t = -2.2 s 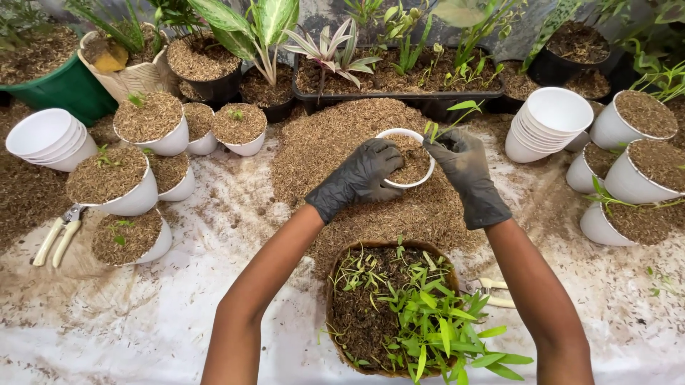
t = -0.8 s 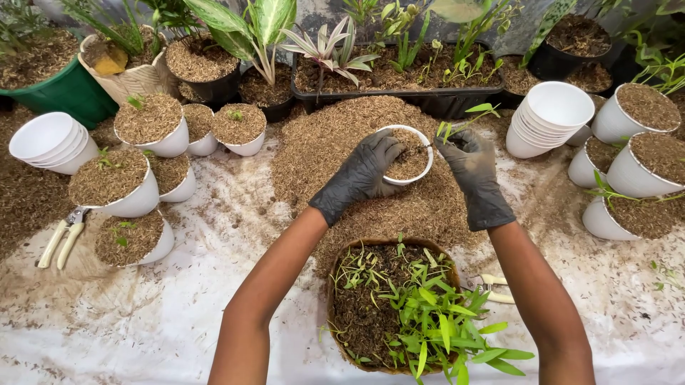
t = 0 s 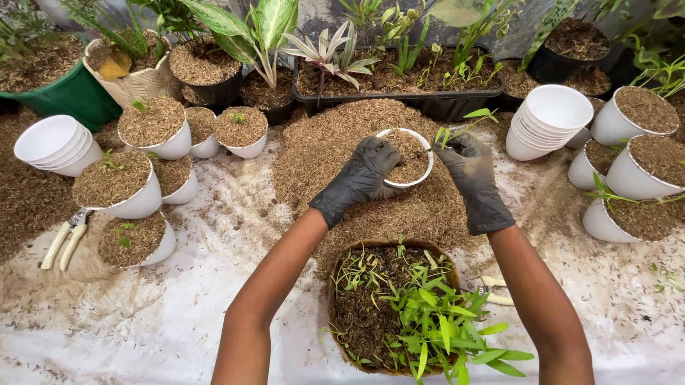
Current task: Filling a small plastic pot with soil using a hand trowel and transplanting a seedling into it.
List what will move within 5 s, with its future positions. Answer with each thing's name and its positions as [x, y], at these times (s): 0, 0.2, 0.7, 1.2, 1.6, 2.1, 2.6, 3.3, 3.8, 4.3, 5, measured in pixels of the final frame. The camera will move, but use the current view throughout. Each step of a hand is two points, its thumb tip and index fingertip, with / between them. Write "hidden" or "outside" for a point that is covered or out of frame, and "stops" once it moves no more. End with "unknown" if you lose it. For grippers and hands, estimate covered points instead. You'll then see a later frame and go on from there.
green seedling: [459, 128] [454, 127] [420, 125] [411, 124] [402, 124] [399, 123] [400, 124] [400, 125] [401, 128] [406, 130] [401, 125]
left hand: [404, 197]/[396, 161] [405, 197]/[398, 162] [409, 193]/[397, 150] [408, 198]/[396, 158] [393, 191]/[384, 158] [395, 191]/[389, 174] [400, 193]/[396, 167] [407, 198]/[404, 163] [405, 157]/[397, 142] [409, 146]/[397, 139] [405, 146]/[393, 137]
right hand: [431, 148]/[445, 139] [427, 149]/[438, 141] [408, 153]/[412, 142] [397, 154]/[403, 145] [397, 156]/[401, 146] [395, 156]/[401, 146] [397, 160]/[402, 147] [398, 160]/[404, 145] [399, 162]/[404, 146] [402, 161]/[405, 147] [468, 203]/[485, 204]

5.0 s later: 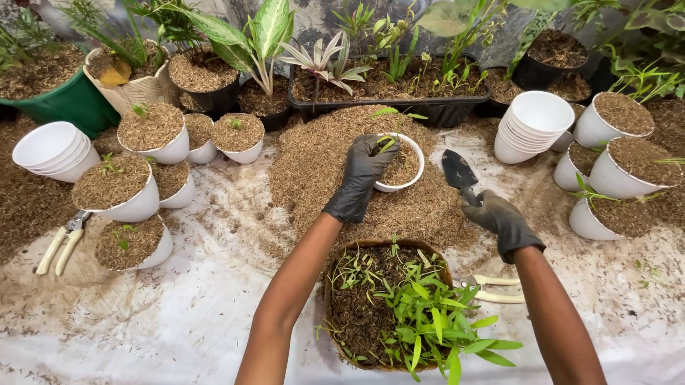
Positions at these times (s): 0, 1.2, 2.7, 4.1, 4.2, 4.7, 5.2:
dark metal hand trowel: [466, 185] [464, 191] [439, 161] [446, 165] [444, 168] [451, 181] [446, 198]
left hand: [396, 149]/[384, 140] [395, 153]/[383, 143] [400, 148]/[393, 140] [400, 198]/[396, 138] stops
right hand: [458, 204]/[474, 205] [469, 202]/[472, 200] [462, 177]/[462, 163] [465, 184]/[467, 175] [460, 183]/[461, 177] [469, 205]/[470, 194] [470, 214]/[469, 207]

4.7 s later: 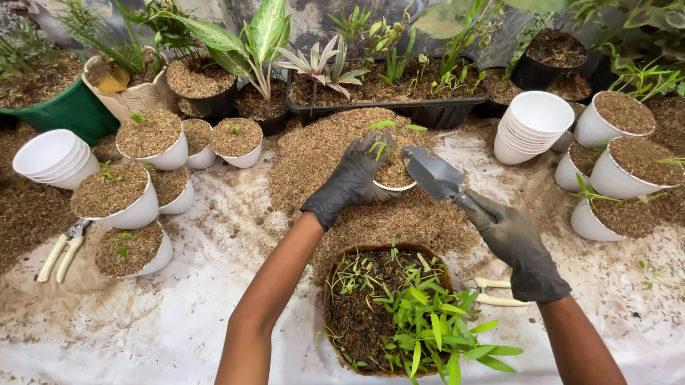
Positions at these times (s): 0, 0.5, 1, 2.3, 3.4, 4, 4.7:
dark metal hand trowel: [447, 185] [443, 201] [444, 196] [436, 175] [464, 211] [468, 209] [473, 201]
left hand: [395, 203]/[395, 146] [396, 203]/[394, 146] [383, 179]/[397, 149] [397, 191]/[391, 141] [397, 198]/[386, 187] [386, 195]/[379, 182] [415, 180]/[403, 130]
right hand: [466, 209]/[467, 197] [467, 218]/[466, 211] [464, 218]/[465, 206] [452, 195]/[454, 185] [466, 230]/[474, 221] [472, 223]/[477, 221] [475, 217]/[481, 214]

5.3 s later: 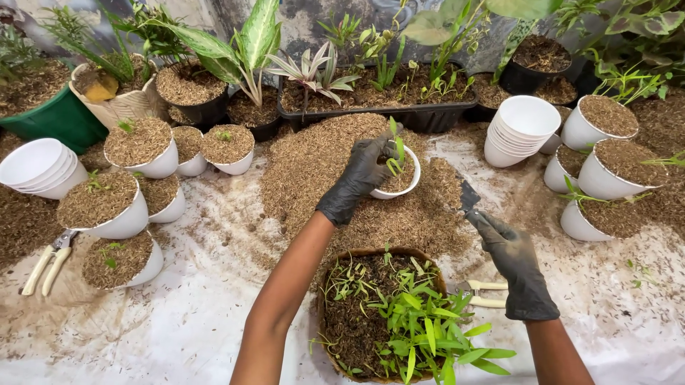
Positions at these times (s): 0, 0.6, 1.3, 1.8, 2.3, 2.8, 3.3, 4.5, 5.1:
dark metal hand trowel: [468, 201] [458, 177] [440, 179] [434, 185] [435, 177] [434, 180] [436, 180] [447, 213] [443, 212]
left hand: [402, 163]/[404, 123] [404, 161]/[394, 124] [406, 163]/[396, 122] [393, 185]/[380, 128] [381, 196]/[373, 159] [391, 202]/[385, 145] [394, 200]/[387, 148] [377, 186]/[381, 181] [376, 187]/[383, 182]
right hand: [469, 220]/[473, 215] [458, 190]/[467, 187] [448, 202]/[455, 194] [444, 207]/[449, 199] [447, 197]/[452, 185] [446, 201]/[449, 191] [452, 203]/[456, 192] [468, 232]/[466, 227] [463, 226]/[461, 226]

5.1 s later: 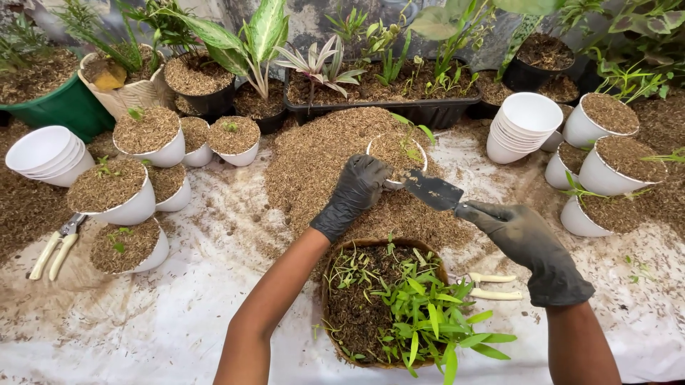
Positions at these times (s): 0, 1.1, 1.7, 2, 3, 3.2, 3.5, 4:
dark metal hand trowel: [446, 199] [455, 197] [469, 230] [468, 226] [445, 173] [441, 175] [438, 188] [441, 200]
left hand: [380, 176]/[386, 171] [379, 179]/[376, 179] [393, 194]/[386, 183] [397, 192]/[389, 183] [401, 188]/[393, 183] [401, 189]/[393, 183] [402, 189]/[395, 183] [386, 188]/[378, 165]
right hand: [466, 212]/[464, 213] [477, 216]/[475, 211] [477, 253]/[484, 245] [474, 238]/[478, 234] [448, 194]/[457, 188] [444, 198]/[453, 193] [445, 209]/[452, 204] [454, 223]/[456, 218]

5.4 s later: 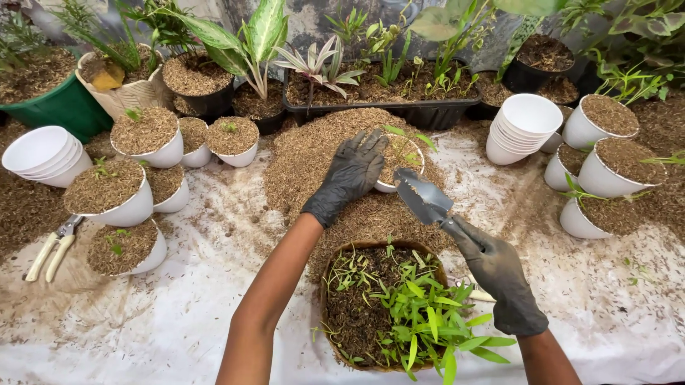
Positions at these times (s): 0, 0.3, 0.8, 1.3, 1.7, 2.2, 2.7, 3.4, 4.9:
dark metal hand trowel: [433, 210] [450, 193] [443, 174] [435, 157] [444, 161] [450, 177] [477, 197] [457, 205] [455, 156]
left hand: [385, 161]/[389, 138] [385, 161]/[391, 138] [387, 162]/[391, 137] [388, 160]/[388, 145] [390, 161]/[392, 148] [392, 167]/[394, 153] [389, 187]/[385, 167] [400, 184]/[389, 164] [413, 155]/[403, 114]
right hand: [455, 233]/[456, 225] [466, 221]/[468, 213] [462, 194]/[463, 183] [462, 173]/[459, 157] [467, 171]/[462, 169] [464, 196]/[467, 183] [482, 211]/[489, 208] [457, 218]/[463, 214] [465, 184]/[474, 168]

